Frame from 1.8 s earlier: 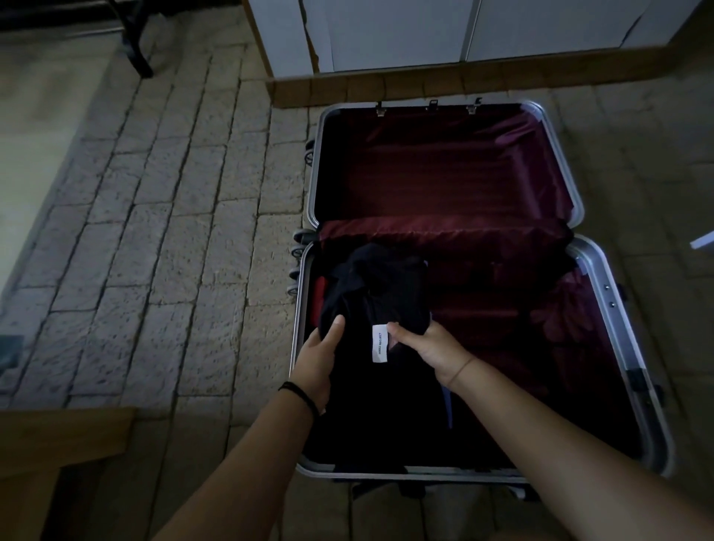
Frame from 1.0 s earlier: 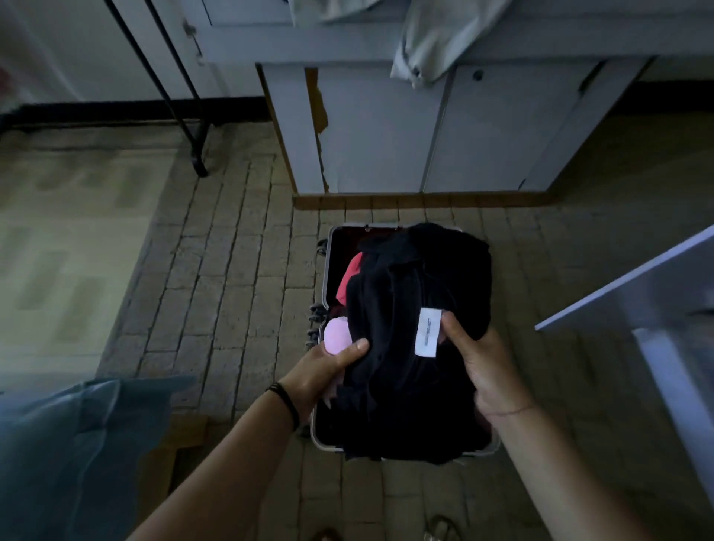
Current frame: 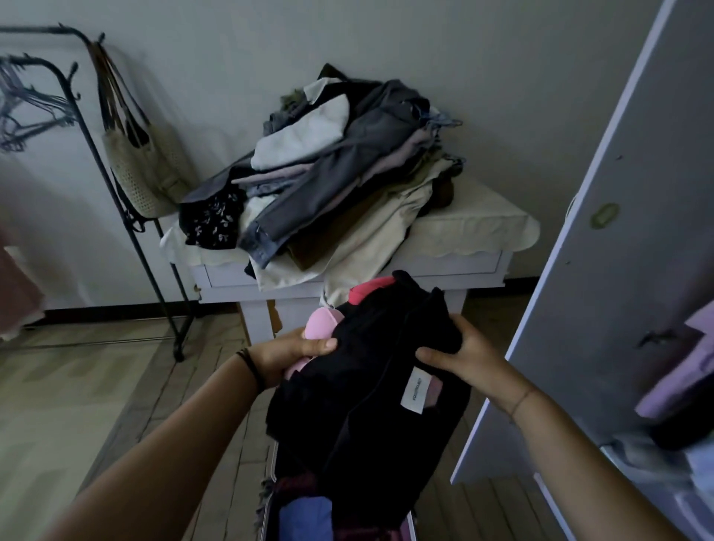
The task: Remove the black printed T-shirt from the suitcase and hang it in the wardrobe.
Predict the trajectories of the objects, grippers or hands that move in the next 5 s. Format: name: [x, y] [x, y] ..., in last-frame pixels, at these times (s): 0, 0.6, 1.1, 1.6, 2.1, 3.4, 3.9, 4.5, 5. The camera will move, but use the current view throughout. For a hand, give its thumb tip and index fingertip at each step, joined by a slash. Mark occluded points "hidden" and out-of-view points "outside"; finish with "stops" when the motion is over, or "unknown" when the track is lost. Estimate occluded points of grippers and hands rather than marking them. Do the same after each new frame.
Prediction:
black printed T-shirt: [368, 396] [405, 394] [410, 372] [456, 395] [648, 484] outside outside outside outside
left hand: [339, 350]/[354, 339] [391, 332]/[388, 343] [448, 297]/[452, 304] [532, 307]/[537, 315] [615, 352]/[585, 354] outside outside outside outside
right hand: [416, 351]/[424, 317] [408, 301]/[411, 308] [489, 318]/[494, 322] [531, 325]/[521, 336] outside outside outside outside unknown

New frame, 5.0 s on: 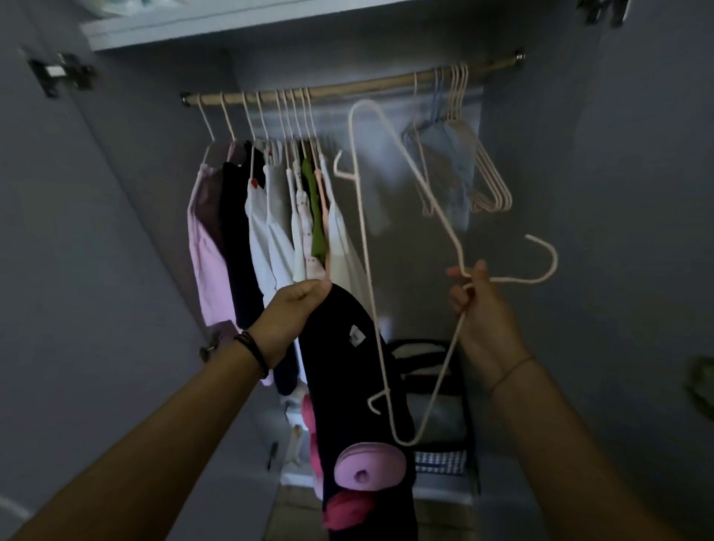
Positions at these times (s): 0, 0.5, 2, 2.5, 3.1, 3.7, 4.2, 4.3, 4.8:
black printed T-shirt: [357, 424] [311, 466] [300, 444] [326, 433] [327, 426] [344, 435] [346, 435] [343, 439] [313, 471]
pale pink hanger: [413, 279] [365, 292] [332, 340] [354, 332] [364, 323] [325, 332] [371, 299] [375, 298] [306, 320]
left hand: [328, 283]/[345, 293] [280, 310]/[303, 324] [233, 288]/[251, 307] [219, 301]/[233, 317] [198, 272]/[199, 310] [285, 295]/[281, 326] [219, 336]/[225, 322] [206, 335]/[212, 339] [248, 323]/[229, 348]
right hand: [479, 261]/[447, 274] [422, 295]/[417, 318] [386, 339]/[395, 372] [395, 306]/[408, 342] [405, 293]/[426, 329] [308, 292]/[347, 321] [362, 257]/[394, 289] [368, 254]/[401, 288] [302, 271]/[325, 305]

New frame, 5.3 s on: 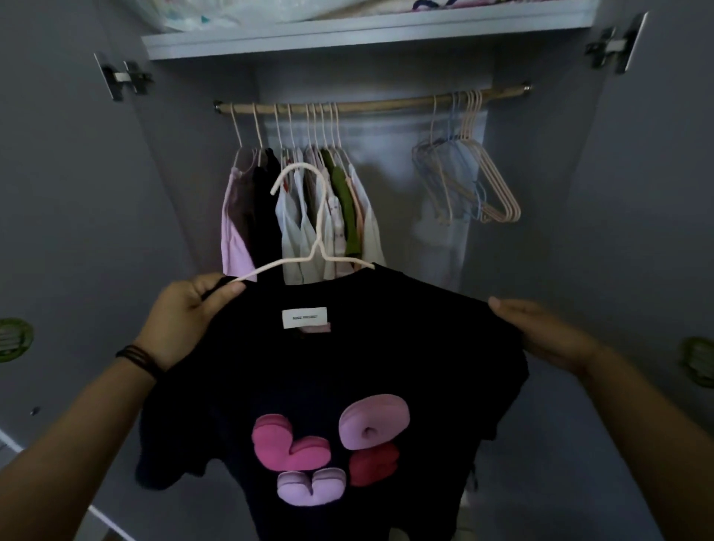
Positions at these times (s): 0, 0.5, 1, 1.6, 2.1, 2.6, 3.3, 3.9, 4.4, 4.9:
black printed T-shirt: [340, 407] [350, 398] [351, 412] [381, 410] [392, 430] [492, 475] [467, 380] [427, 267] [397, 235] [387, 240]
pale pink hanger: [319, 279] [310, 294] [371, 284] [370, 281] [371, 322] [448, 353] [450, 262] [402, 171] [365, 141] [354, 152]
left hand: [243, 285]/[259, 288] [239, 307]/[230, 309] [293, 279]/[291, 290] [311, 271]/[309, 289] [328, 318]/[319, 309] [500, 385]/[492, 377] [490, 284]/[489, 292] [430, 172]/[431, 187] [382, 141]/[386, 150] [378, 147]/[375, 153]
right hand: [482, 302]/[465, 323] [489, 285]/[476, 284] [422, 275]/[423, 285] [421, 269]/[438, 289] [476, 349]/[485, 367] [535, 400]/[526, 442] [507, 352]/[513, 372] [444, 202]/[444, 227] [392, 162]/[393, 185] [378, 181]/[379, 196]

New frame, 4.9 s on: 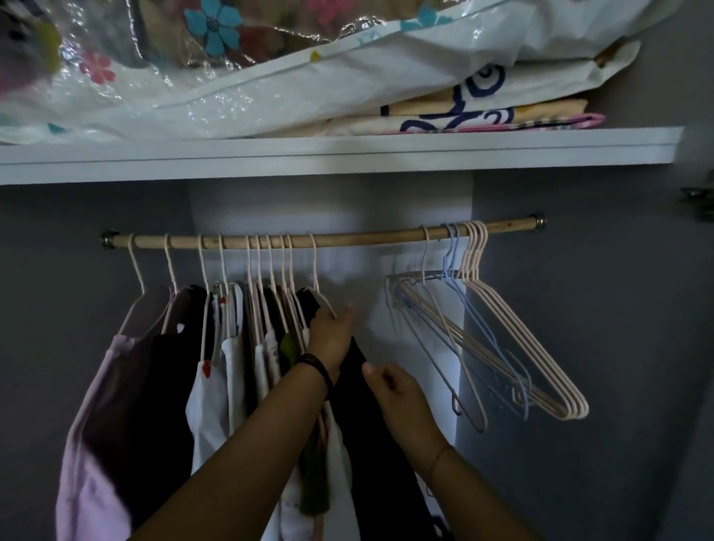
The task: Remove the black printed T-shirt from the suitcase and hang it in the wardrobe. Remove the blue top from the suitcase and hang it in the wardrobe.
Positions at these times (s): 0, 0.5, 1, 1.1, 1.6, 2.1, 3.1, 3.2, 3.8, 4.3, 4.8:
black printed T-shirt: [374, 435] [400, 492] stops
left hand: [355, 301]/[350, 303] [327, 401]/[298, 366] unknown
right hand: [362, 365]/[364, 388] [381, 443]/[395, 408] outside unknown

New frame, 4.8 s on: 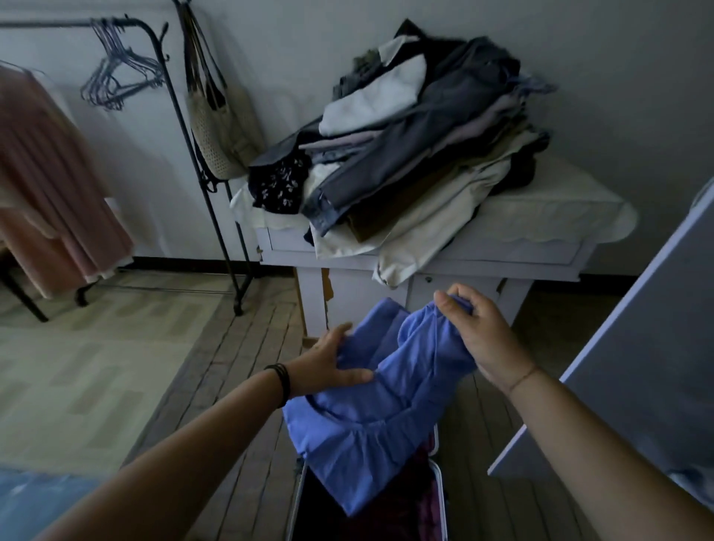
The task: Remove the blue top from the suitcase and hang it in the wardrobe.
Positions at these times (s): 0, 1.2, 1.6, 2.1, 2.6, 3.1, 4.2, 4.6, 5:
blue top: [379, 402] [397, 443] outside outside outside outside outside outside outside
left hand: [373, 373]/[360, 325] [396, 298]/[375, 300] [634, 338]/[607, 356] outside outside unknown
right hand: [432, 292]/[450, 316] [551, 355]/[575, 374] outside outside unknown

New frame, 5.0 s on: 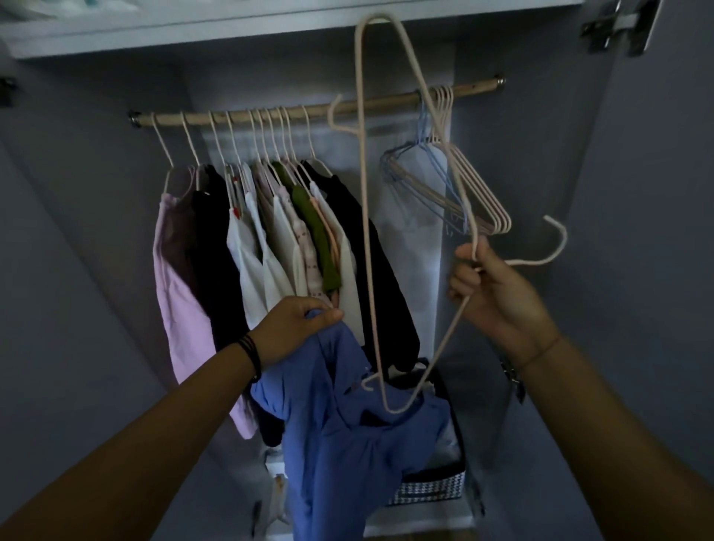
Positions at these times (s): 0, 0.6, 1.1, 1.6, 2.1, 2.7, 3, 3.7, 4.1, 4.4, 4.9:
blue top: [340, 435] [355, 414] [351, 409] [369, 415] [373, 423] [385, 422] [398, 409] [369, 402] [392, 409] [388, 407] [335, 400]
pale pink hanger: [415, 245] [389, 244] [378, 310] [394, 322] [398, 338] [417, 340] [424, 333] [403, 325] [393, 350] [393, 330] [340, 319]
left hand: [339, 312]/[339, 325] [330, 301]/[333, 319] [313, 274]/[316, 289] [262, 291]/[263, 316] [268, 294]/[276, 317] [271, 337]/[277, 347] [261, 326]/[278, 326] [266, 321]/[286, 322] [311, 343]/[332, 344] [306, 347]/[304, 350] [240, 325]/[251, 324]
right hand: [478, 239]/[460, 256] [437, 241]/[429, 265] [426, 280]/[423, 311] [426, 289]/[433, 317] [434, 309]/[444, 335] [444, 303]/[453, 318] [445, 293]/[449, 315] [414, 289]/[420, 302] [380, 313]/[385, 326] [382, 286]/[384, 298] [438, 272]/[429, 282]

